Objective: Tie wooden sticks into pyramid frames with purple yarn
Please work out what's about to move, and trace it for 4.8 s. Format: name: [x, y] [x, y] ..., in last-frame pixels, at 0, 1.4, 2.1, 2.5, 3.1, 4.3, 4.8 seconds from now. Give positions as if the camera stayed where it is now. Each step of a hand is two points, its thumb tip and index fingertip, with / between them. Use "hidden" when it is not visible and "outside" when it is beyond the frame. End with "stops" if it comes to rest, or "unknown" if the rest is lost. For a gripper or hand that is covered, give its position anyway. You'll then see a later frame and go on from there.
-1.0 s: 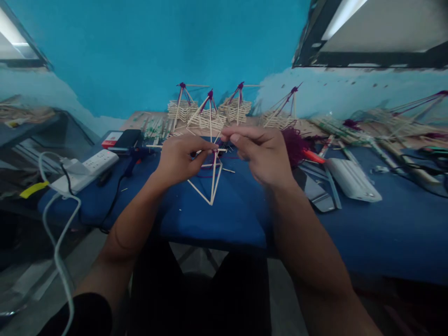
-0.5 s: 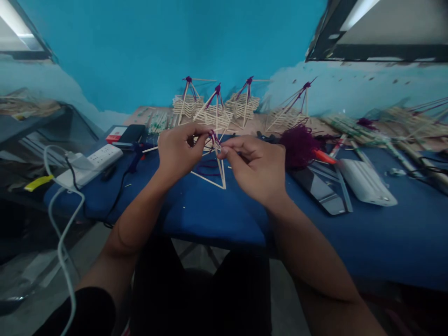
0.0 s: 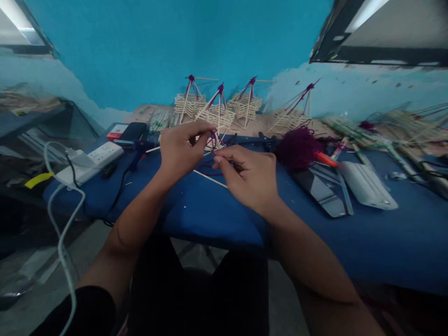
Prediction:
wooden stick pyramid frame: [210, 161] [191, 146] [203, 160] [221, 191] [222, 192] [209, 194] [205, 174]
purple yarn strand: [212, 149] [228, 119] [223, 160] [229, 173] [236, 180] [240, 140] [295, 130]
left hand: [210, 130]/[215, 129] [174, 114]/[179, 109] [193, 122]/[190, 118] [224, 152]/[219, 146] [224, 153]/[220, 146] [209, 142]/[201, 140] [201, 135]/[196, 128]
right hand: [217, 156]/[211, 162] [278, 129]/[274, 134] [245, 170]/[239, 165] [231, 152]/[233, 168] [237, 139]/[236, 185] [276, 120]/[287, 122] [391, 113]/[380, 118]

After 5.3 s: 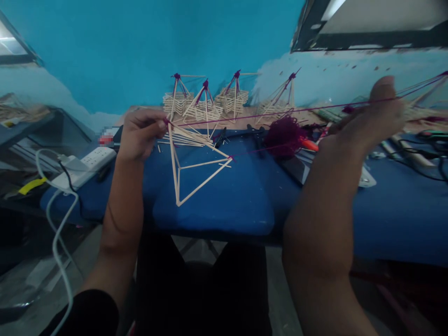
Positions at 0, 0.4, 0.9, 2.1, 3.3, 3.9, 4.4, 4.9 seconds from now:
wooden stick pyramid frame: [190, 163] [187, 160] [184, 161] [192, 169] [206, 198] [209, 164] [201, 154] [204, 157]
purple yarn strand: [273, 113] [256, 134] [203, 166] [200, 167] [214, 161] [208, 140] [198, 135] [204, 131]
left hand: [168, 122]/[165, 117] [162, 117]/[160, 115] [157, 115]/[158, 113] [174, 124]/[170, 122] [219, 169]/[214, 159] [211, 143]/[207, 138] [199, 128]/[201, 126] [195, 126]/[196, 122]
right hand: [385, 85]/[377, 103] [285, 112]/[305, 102] [240, 163]/[230, 152] [240, 156]/[228, 149] [203, 142]/[220, 155] [199, 111]/[218, 134] [195, 144]/[193, 149] [207, 132]/[212, 143]

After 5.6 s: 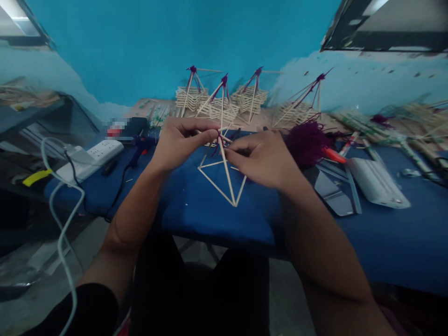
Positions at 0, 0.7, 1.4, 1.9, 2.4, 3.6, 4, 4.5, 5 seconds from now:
wooden stick pyramid frame: [224, 171] [224, 180] [216, 171] [225, 192] [228, 204] [206, 157] [210, 142] [205, 135] [202, 137]
purple yarn strand: [223, 141] [228, 161] [222, 166] [229, 186] [233, 199] [243, 119] [228, 136] [204, 137] [249, 100]
left hand: [223, 134]/[218, 130] [226, 155]/[216, 147] [221, 143]/[214, 138] [229, 165]/[221, 157] [229, 173]/[216, 161] [210, 132]/[208, 133] [199, 115]/[201, 116] [183, 103]/[187, 99] [172, 96]/[174, 96]
right hand: [226, 151]/[235, 165] [230, 153]/[227, 154] [225, 171]/[236, 180] [228, 194]/[216, 187] [231, 187]/[217, 199] [284, 109]/[279, 105] [245, 169]/[232, 165] [204, 188]/[198, 192] [339, 98]/[327, 93]

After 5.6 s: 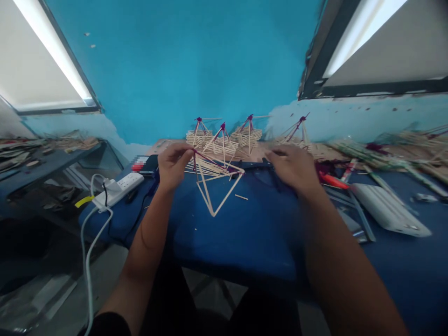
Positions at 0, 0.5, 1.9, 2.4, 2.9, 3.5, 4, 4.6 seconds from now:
wooden stick pyramid frame: [214, 181] [222, 212] [220, 186] [215, 171] [221, 179] [221, 187] [229, 208] [223, 216]
purple yarn strand: [227, 165] [230, 196] [223, 174] [215, 165] [217, 168] [233, 168] [238, 204] [235, 199]
left hand: [193, 149]/[191, 148] [215, 173]/[213, 171] [220, 167]/[219, 170] [201, 152]/[207, 149] [206, 156]/[213, 153] [211, 161]/[216, 162] [218, 173]/[219, 170] [224, 180]/[223, 178]
right hand: [266, 153]/[267, 159] [246, 166]/[229, 197] [231, 172]/[228, 168] [221, 174]/[216, 171] [223, 176]/[219, 177] [241, 159]/[238, 172] [246, 158]/[236, 198] [230, 172]/[226, 180]

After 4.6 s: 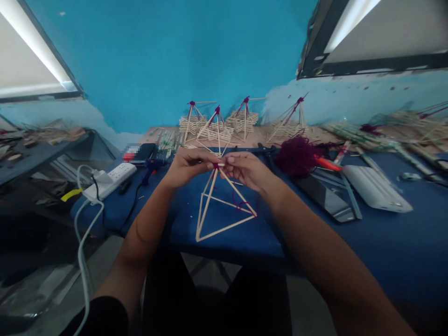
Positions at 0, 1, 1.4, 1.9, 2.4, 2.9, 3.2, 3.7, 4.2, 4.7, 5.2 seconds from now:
wooden stick pyramid frame: [218, 203] [216, 167] [218, 164] [216, 162] [215, 162] [216, 163] [216, 163] [216, 165] [217, 168] [213, 167] [199, 155]
purple yarn strand: [230, 185] [220, 152] [221, 152] [221, 152] [218, 154] [221, 152] [219, 155] [218, 156] [220, 156] [248, 137] [256, 138]
left hand: [218, 166]/[218, 164] [208, 149]/[213, 149] [211, 151]/[215, 149] [212, 153]/[214, 156] [209, 153]/[211, 155] [211, 153]/[214, 157] [209, 152]/[212, 154] [209, 151]/[212, 151] [206, 149]/[212, 148] [190, 139]/[195, 136] [176, 134]/[179, 132]
right hand: [224, 158]/[221, 166] [230, 161]/[233, 162] [232, 160]/[240, 169] [231, 161]/[242, 176] [226, 170]/[236, 185] [230, 167]/[244, 181] [229, 170]/[242, 185] [226, 172]/[240, 187] [229, 167]/[242, 179] [308, 133]/[332, 143] [324, 130]/[314, 132]

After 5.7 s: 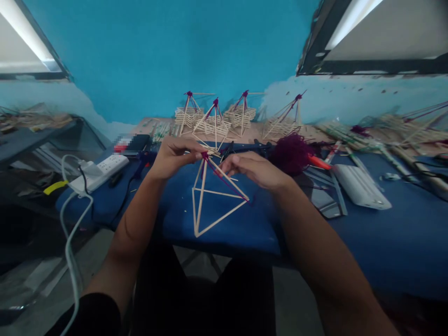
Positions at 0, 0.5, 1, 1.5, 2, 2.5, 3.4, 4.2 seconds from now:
wooden stick pyramid frame: [211, 194] [219, 200] [218, 203] [214, 193] [199, 151] [198, 149] [209, 164] [215, 195]
purple yarn strand: [223, 175] [229, 193] [218, 191] [224, 160] [200, 134] [200, 143] [208, 147] [218, 190]
left hand: [206, 158]/[205, 152] [206, 164]/[207, 158] [209, 168]/[207, 166] [219, 171]/[218, 168] [188, 133]/[195, 132] [190, 136]/[195, 130] [201, 140]/[199, 141] [203, 161]/[199, 159]
right hand: [228, 157]/[223, 172] [242, 154]/[231, 192] [225, 165]/[219, 194] [222, 150]/[228, 149] [197, 133]/[208, 139] [206, 155]/[210, 159] [205, 156]/[211, 160] [224, 140]/[209, 179]

